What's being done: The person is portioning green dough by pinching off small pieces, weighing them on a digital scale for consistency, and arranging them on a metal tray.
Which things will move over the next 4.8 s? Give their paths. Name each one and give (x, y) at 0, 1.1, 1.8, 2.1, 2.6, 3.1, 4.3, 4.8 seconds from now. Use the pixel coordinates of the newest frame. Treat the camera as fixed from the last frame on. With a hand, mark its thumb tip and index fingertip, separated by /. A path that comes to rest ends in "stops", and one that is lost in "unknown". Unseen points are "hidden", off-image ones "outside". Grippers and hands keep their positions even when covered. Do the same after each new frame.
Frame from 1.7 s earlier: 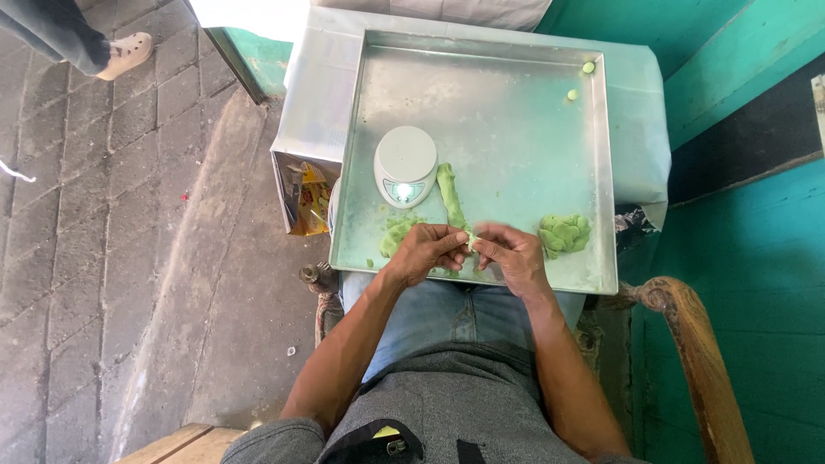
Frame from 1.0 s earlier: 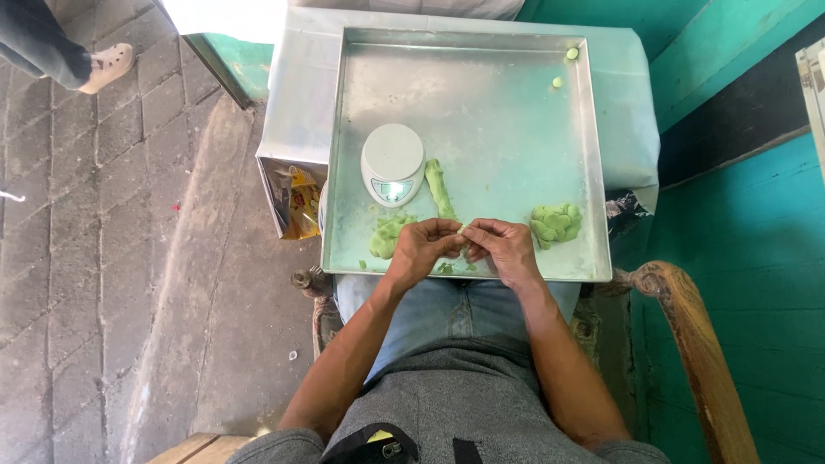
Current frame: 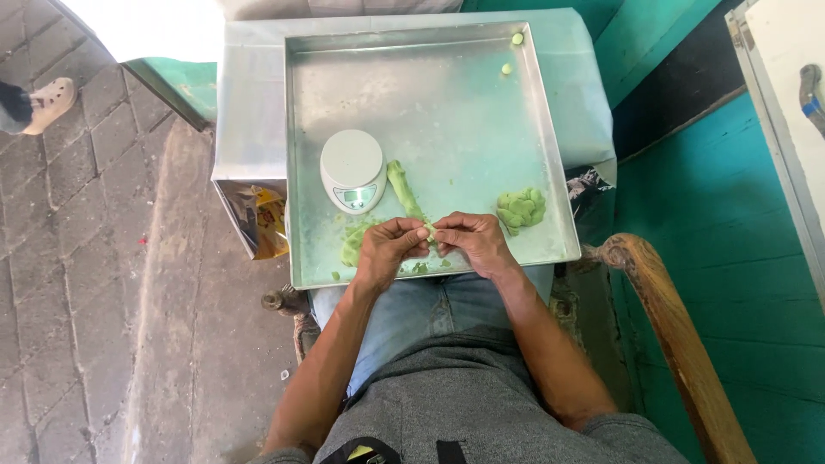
left hand: (427, 231)/(423, 226) (431, 228)/(428, 225) (428, 226)/(429, 225) (432, 234)/(427, 226) (432, 236)/(427, 224) (426, 226)/(424, 225) (428, 234)/(436, 241) (432, 236)/(430, 224)

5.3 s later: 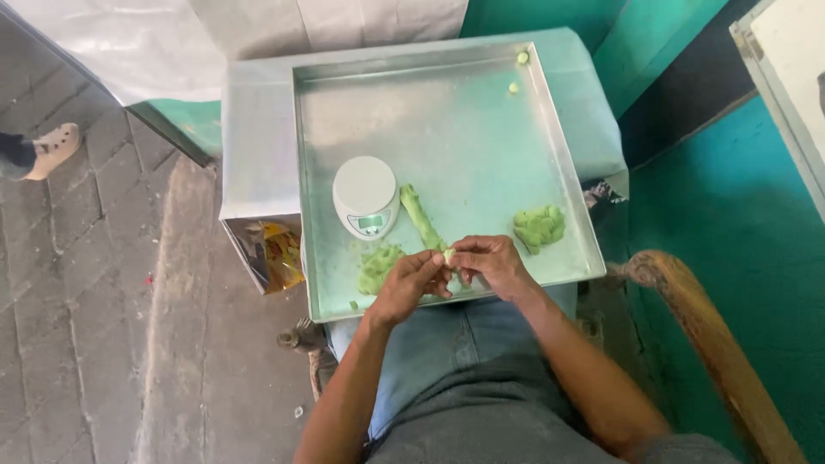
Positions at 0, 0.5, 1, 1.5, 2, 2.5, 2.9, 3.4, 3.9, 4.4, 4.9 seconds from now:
left hand: (440, 255)/(450, 269) (436, 249)/(446, 254) (442, 263)/(438, 254) (436, 250)/(442, 263) (444, 258)/(440, 251) stops

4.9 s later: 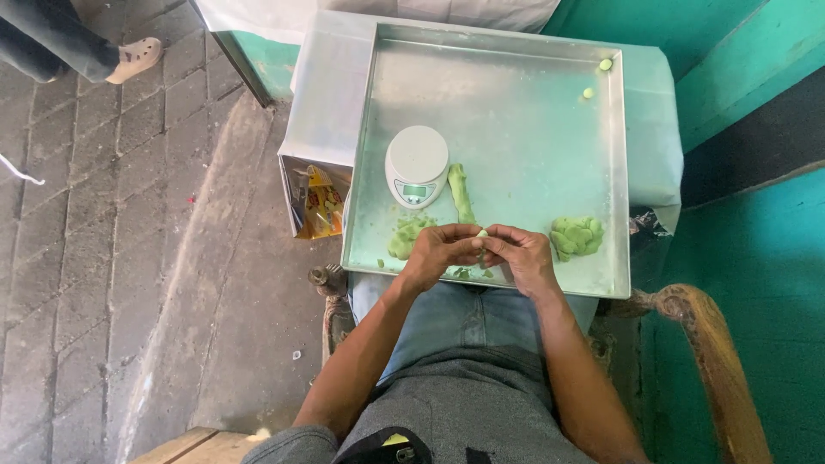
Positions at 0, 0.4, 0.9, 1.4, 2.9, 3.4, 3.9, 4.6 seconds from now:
small piece of green dough: (482, 235) (486, 242) (478, 235) (476, 232) (505, 231) (511, 220) (512, 223) (512, 228)
left hand: (482, 241)/(479, 233) (488, 254)/(486, 233) (481, 238)/(475, 239) (480, 232)/(480, 232) (469, 225)/(479, 241) stops
right hand: (483, 239)/(485, 232) (490, 240)/(489, 245) (479, 244)/(481, 234) (478, 242)/(478, 222) (508, 221)/(499, 223) (512, 223)/(507, 210) (513, 219)/(509, 213) (502, 229)/(505, 216)

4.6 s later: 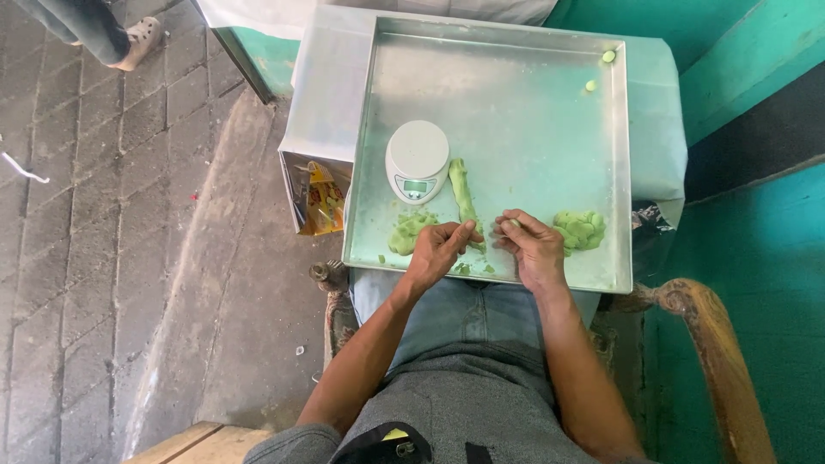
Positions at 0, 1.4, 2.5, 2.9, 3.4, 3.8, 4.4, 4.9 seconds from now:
right hand: (503, 224)/(506, 211) (509, 222)/(507, 213) (505, 223)/(503, 215) (508, 221)/(506, 207) (508, 221)/(505, 211) (510, 219)/(503, 220) (509, 220)/(504, 219) (518, 212)/(509, 227)

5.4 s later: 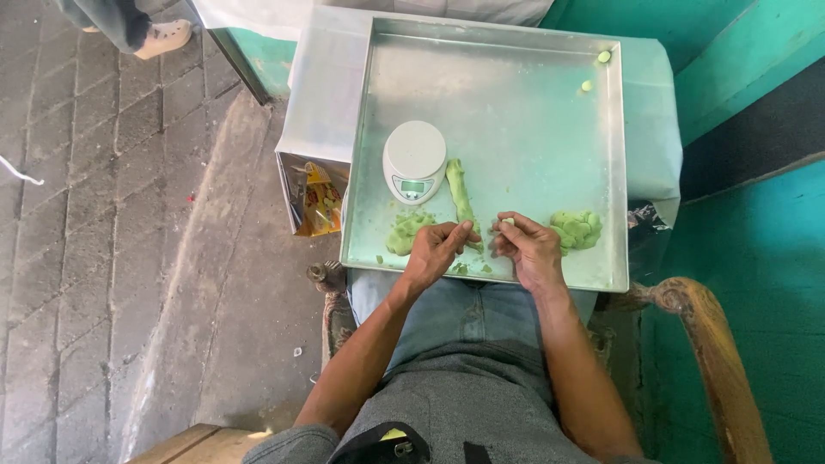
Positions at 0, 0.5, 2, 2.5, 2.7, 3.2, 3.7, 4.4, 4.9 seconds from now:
right hand: (503, 221)/(502, 213) (499, 226)/(506, 215) (504, 223)/(501, 219) (504, 225)/(506, 214) (516, 217)/(505, 213) (514, 212)/(506, 213) (507, 218)/(506, 214) (519, 214)/(506, 213) (517, 215)/(509, 219)

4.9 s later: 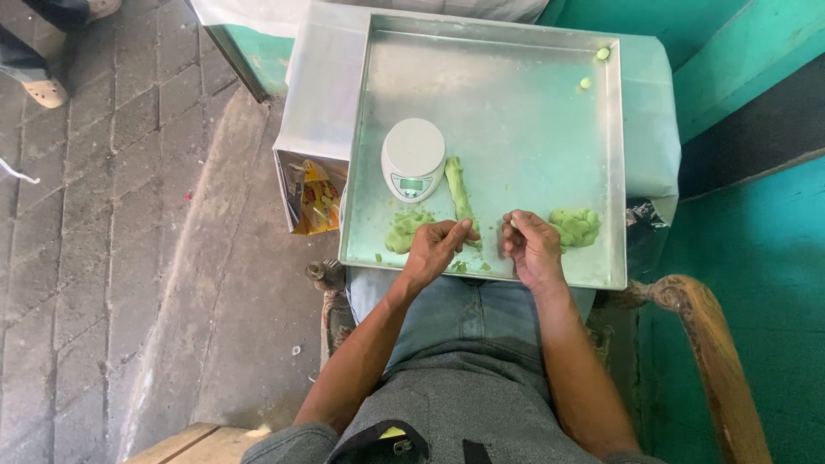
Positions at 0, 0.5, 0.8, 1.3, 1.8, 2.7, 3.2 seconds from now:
right hand: (516, 214)/(508, 218) (516, 212)/(506, 212) (509, 217)/(503, 219) (512, 215)/(504, 215) (521, 206)/(507, 223) (508, 216)/(503, 225) (499, 216)/(496, 218)

